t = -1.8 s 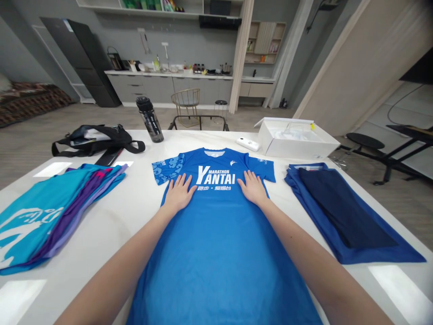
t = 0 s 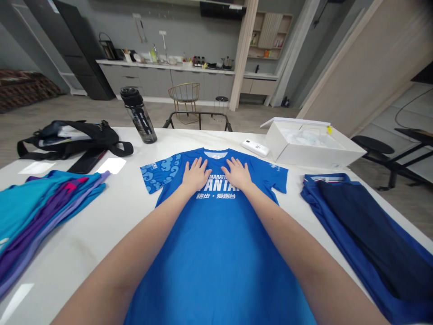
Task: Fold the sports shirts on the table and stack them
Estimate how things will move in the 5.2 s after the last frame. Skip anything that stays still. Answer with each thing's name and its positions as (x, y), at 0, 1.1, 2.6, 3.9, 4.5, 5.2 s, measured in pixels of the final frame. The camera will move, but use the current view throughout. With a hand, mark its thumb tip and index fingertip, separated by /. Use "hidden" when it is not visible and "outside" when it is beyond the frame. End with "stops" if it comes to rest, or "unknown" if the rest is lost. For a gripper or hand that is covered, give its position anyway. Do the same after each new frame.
blue Yantai Marathon sports shirt: (216, 233) (220, 255) (224, 274) (224, 275) (223, 253) (218, 243)
left hand: (209, 170)/(205, 161) (227, 247)/(221, 220) outside/(211, 308) (181, 309)/(185, 273) (200, 195)/(194, 181) (182, 171)/(173, 165)
right hand: (224, 167)/(229, 160) (231, 226)/(236, 206) outside/(266, 296) (272, 300)/(267, 264) (253, 188)/(258, 180) (254, 169)/(260, 164)

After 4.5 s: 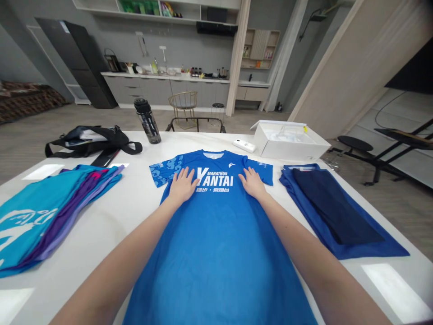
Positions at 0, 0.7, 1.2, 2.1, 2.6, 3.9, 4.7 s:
blue Yantai Marathon sports shirt: (216, 224) (213, 219) (213, 216) (218, 211) (222, 210) (206, 212) (203, 213)
left hand: (198, 180)/(193, 171) (183, 164)/(175, 160) (192, 161)/(186, 156) (228, 154)/(229, 153) (235, 150)/(235, 152) (202, 170)/(195, 171) (197, 159)/(198, 157)
right hand: (240, 175)/(244, 169) (242, 161)/(248, 158) (225, 158)/(232, 154) (267, 162)/(267, 162) (269, 161)/(270, 161) (211, 156)/(208, 155) (227, 149)/(228, 149)

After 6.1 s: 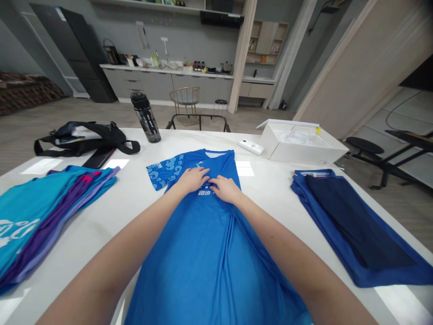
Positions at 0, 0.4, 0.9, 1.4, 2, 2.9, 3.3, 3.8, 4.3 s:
blue Yantai Marathon sports shirt: (206, 229) (208, 231) (204, 240) (206, 242) (207, 267) (205, 283) (202, 272) (199, 274) (200, 268)
left hand: (205, 175)/(208, 170) (220, 196)/(226, 193) (244, 243)/(249, 239) (260, 253)/(263, 251) (257, 310)/(257, 287) outside outside outside outside
right hand: (212, 186)/(209, 182) (229, 204)/(231, 201) (256, 252)/(256, 250) (282, 275)/(278, 268) outside outside outside outside outside

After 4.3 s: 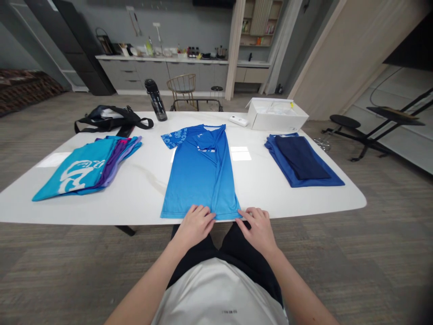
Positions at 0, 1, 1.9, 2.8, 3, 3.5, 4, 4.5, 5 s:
left hand: (214, 219)/(215, 218) (203, 137)/(204, 137) (202, 123)/(200, 124) (217, 157)/(218, 157) (225, 177)/(225, 173) (237, 201)/(237, 186) (237, 205)/(238, 190) (225, 190)/(228, 176) (222, 173)/(222, 162)
right hand: (239, 218)/(238, 212) (221, 142)/(220, 143) (221, 122)/(221, 124) (220, 156)/(220, 157) (227, 170)/(225, 170) (235, 179)/(233, 178) (220, 162)/(219, 161) (212, 135)/(213, 134) (210, 134)/(212, 131)

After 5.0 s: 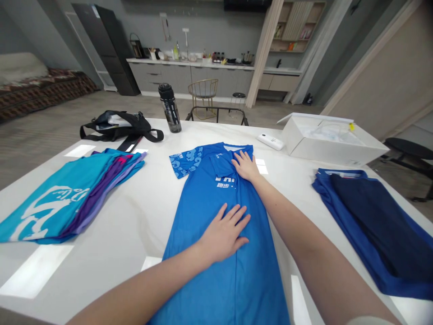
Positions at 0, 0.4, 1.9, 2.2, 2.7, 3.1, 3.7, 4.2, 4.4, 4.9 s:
blue Yantai Marathon sports shirt: (222, 219) (222, 216) (228, 208) (228, 212) (228, 210) (233, 208) (236, 212) (236, 222) stops
left hand: (250, 241)/(251, 217) (226, 200)/(229, 190) (238, 135)/(237, 134) (219, 150)/(222, 148) (214, 148)/(215, 149) (225, 142)/(223, 141) (228, 172)/(226, 173) (223, 215)/(220, 214) (218, 219)/(216, 214) (213, 231)/(213, 225)

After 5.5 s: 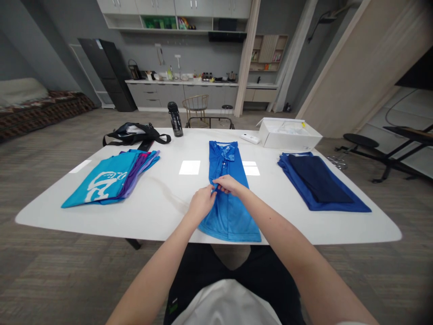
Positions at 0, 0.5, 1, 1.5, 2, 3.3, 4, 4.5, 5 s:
left hand: (214, 193)/(215, 189) (221, 215)/(224, 213) (210, 227)/(216, 223) (213, 236)/(223, 231) (207, 234)/(218, 231) (210, 239)/(219, 241) (214, 244)/(219, 242) (211, 243)/(221, 239) (211, 244)/(219, 242)
right hand: (211, 181)/(217, 185) (217, 200)/(225, 206) (226, 221)/(230, 210) (239, 231)/(232, 227) (241, 235)/(237, 235) (242, 245)/(238, 244) (246, 247)/(240, 243) (250, 247)/(241, 242) (255, 249)/(244, 244)

